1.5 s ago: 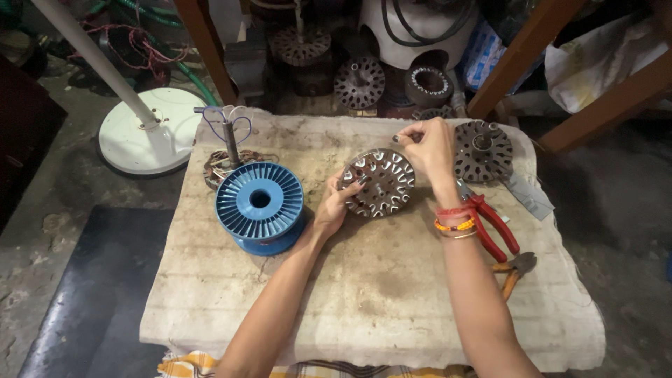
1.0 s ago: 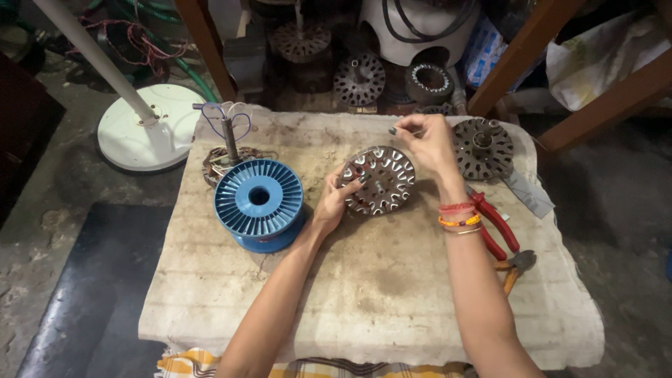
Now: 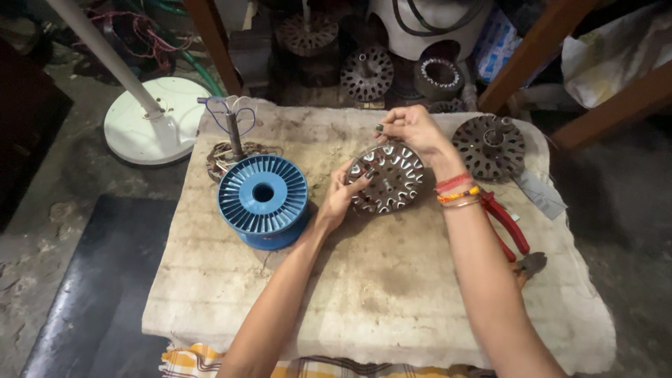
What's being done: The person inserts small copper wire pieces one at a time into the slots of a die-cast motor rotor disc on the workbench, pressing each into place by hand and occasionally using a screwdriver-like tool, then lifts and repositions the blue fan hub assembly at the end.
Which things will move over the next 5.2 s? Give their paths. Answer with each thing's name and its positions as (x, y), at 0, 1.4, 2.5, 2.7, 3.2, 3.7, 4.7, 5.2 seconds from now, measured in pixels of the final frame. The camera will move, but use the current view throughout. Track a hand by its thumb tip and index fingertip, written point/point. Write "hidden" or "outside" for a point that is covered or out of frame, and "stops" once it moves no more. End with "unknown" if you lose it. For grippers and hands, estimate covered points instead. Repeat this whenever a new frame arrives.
thin copper wire strand: (377, 132) (377, 120) hidden hidden hidden hidden (376, 227) (368, 221)
left hand: (370, 179)/(374, 161) (372, 180)/(371, 151) (405, 226)/(415, 218) (340, 215)/(352, 215) (364, 197)/(366, 186) (309, 184)/(307, 183) (369, 230)/(368, 227) (345, 225)/(342, 223)
right hand: (381, 129)/(379, 127) (382, 114)/(380, 115) (419, 149)/(409, 136) (442, 154)/(432, 142) (378, 191)/(363, 167) (507, 169)/(508, 148) (418, 212)/(403, 189) (389, 220)/(381, 212)

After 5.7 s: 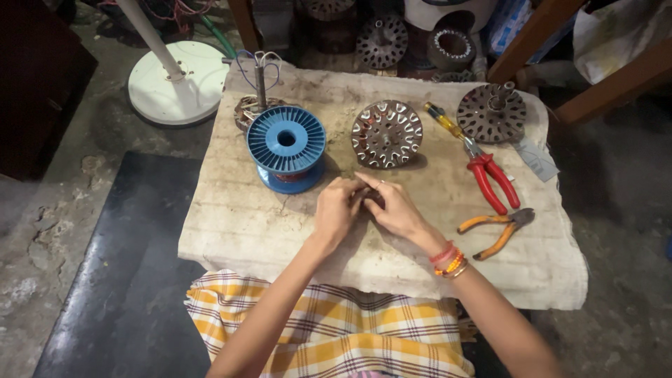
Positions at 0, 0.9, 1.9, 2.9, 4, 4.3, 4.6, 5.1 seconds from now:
thin copper wire strand: (359, 189) (338, 181) (341, 184) (341, 185) (344, 185) stops
left hand: (361, 194)/(363, 187) (317, 195)/(321, 185) (336, 183)/(336, 181) stops
right hand: (368, 202)/(358, 172) (354, 185)/(348, 176) (349, 190)/(347, 181) (353, 203)/(345, 195) (351, 188)/(344, 184) (354, 183)/(354, 171) (354, 185)/(353, 170) (352, 184)/(347, 185)

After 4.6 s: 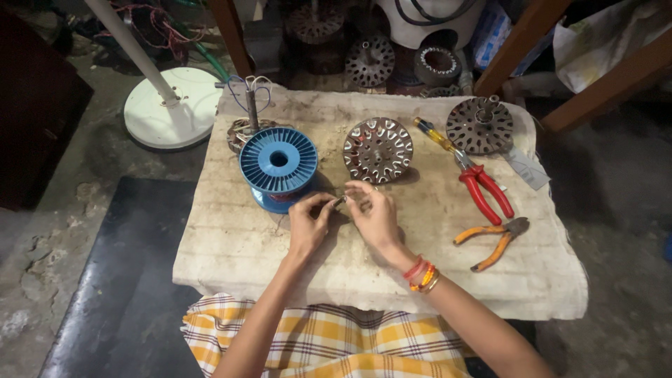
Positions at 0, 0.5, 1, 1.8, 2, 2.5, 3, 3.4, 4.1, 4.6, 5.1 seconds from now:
thin copper wire strand: (341, 198) (342, 200) (339, 202) (339, 200) (339, 200) (341, 197) (341, 199) (341, 201) (340, 207) (338, 197) (332, 187)
left hand: (332, 203)/(333, 199) (333, 203)/(334, 198) (333, 206)/(333, 203) (333, 200)/(336, 199) (334, 200)/(337, 199) (334, 199)/(336, 197) (334, 203)/(336, 201) (330, 199)/(329, 197) (332, 205)/(327, 192) (324, 208)/(329, 202) (307, 204)/(244, 177)
right hand: (350, 201)/(348, 186) (348, 200)/(343, 200) (347, 206)/(345, 200) (348, 209)/(347, 199) (350, 205)/(347, 199) (349, 203)/(345, 194) (354, 204)/(352, 199) (350, 207)/(348, 200) (350, 206)/(345, 210) (353, 201)/(352, 199) (346, 184)/(347, 180)

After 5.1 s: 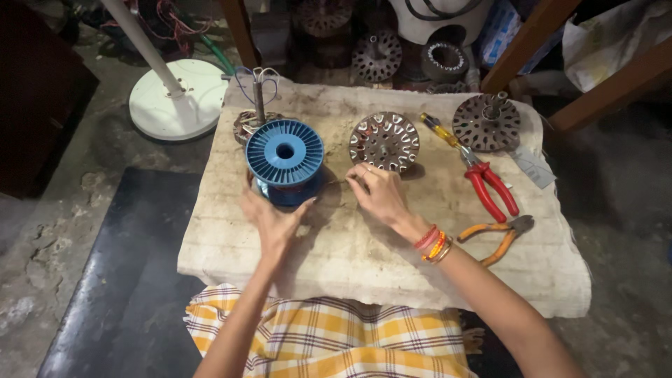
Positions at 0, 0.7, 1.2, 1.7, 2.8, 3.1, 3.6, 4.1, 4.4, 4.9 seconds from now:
blue spool of copper wire: (285, 161) (313, 179) (296, 141) (318, 171) (326, 178) (294, 148) (302, 152) (293, 165) stops
thin copper wire strand: (336, 182) (347, 159) (339, 191) (359, 141) (358, 143) (346, 170) (343, 174) (360, 126) (370, 111) (366, 113)
left hand: (311, 198)/(248, 171) (302, 180)/(305, 169) (316, 154)/(286, 141) (305, 175)/(305, 158) (311, 182)/(319, 168) (276, 162)/(304, 147) (314, 170)/(281, 153) (306, 185)/(286, 160) (326, 213)/(307, 207) (381, 150)/(361, 117)
right hand: (350, 179)/(351, 176) (352, 159)/(350, 156) (349, 201)/(342, 190) (370, 141)/(365, 131) (369, 144)/(363, 138) (354, 175)/(348, 170) (351, 171)/(346, 173) (375, 119)/(363, 116) (375, 112)/(372, 97) (372, 112)/(365, 97)

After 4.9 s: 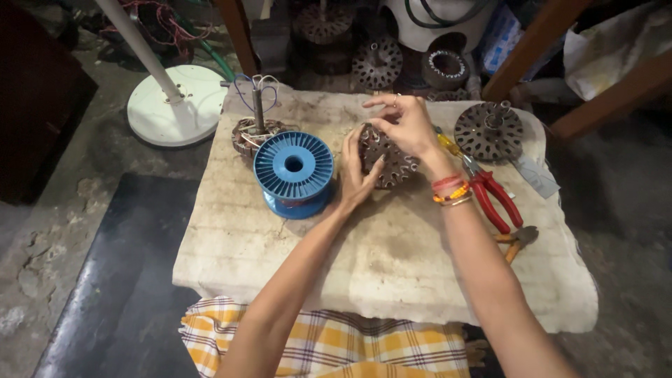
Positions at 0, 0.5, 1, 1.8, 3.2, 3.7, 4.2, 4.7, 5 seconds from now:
thin copper wire strand: (366, 120) (386, 131) (394, 132) (391, 111) (402, 139) (403, 121) (388, 109) (378, 116) (381, 116)
left hand: (381, 157)/(361, 124) (371, 156)/(359, 125) (373, 165)/(357, 130) (376, 171)/(364, 130) stops
right hand: (372, 119)/(365, 104) (391, 135)/(382, 113) (401, 134)/(388, 114) (396, 110)/(387, 94) (400, 146)/(374, 122) (410, 119)/(403, 111) (394, 104)/(387, 98) (385, 111)/(382, 110) (387, 111)/(383, 109)

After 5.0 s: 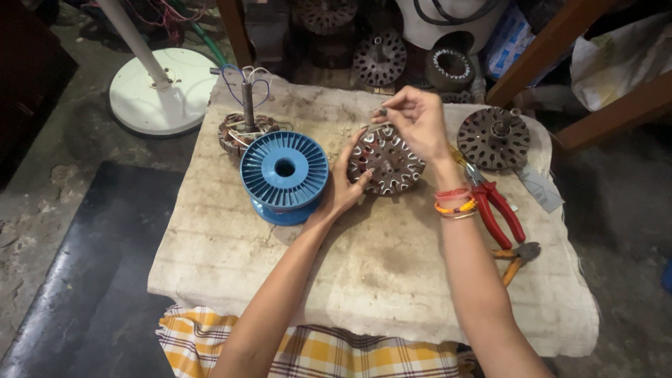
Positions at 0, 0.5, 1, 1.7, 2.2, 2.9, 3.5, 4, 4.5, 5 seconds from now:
thin copper wire strand: (380, 114) (403, 161) (398, 144) (380, 113) (399, 130) (397, 146) (402, 115) (389, 116) (439, 154) (403, 146)
right hand: (386, 110)/(382, 108) (411, 170)/(389, 143) (402, 150)/(390, 140) (384, 109)/(378, 104) (405, 130)/(399, 131) (399, 145)/(403, 137) (406, 109)/(408, 101) (390, 111)/(397, 103) (456, 169)/(450, 161) (411, 149)/(406, 131)

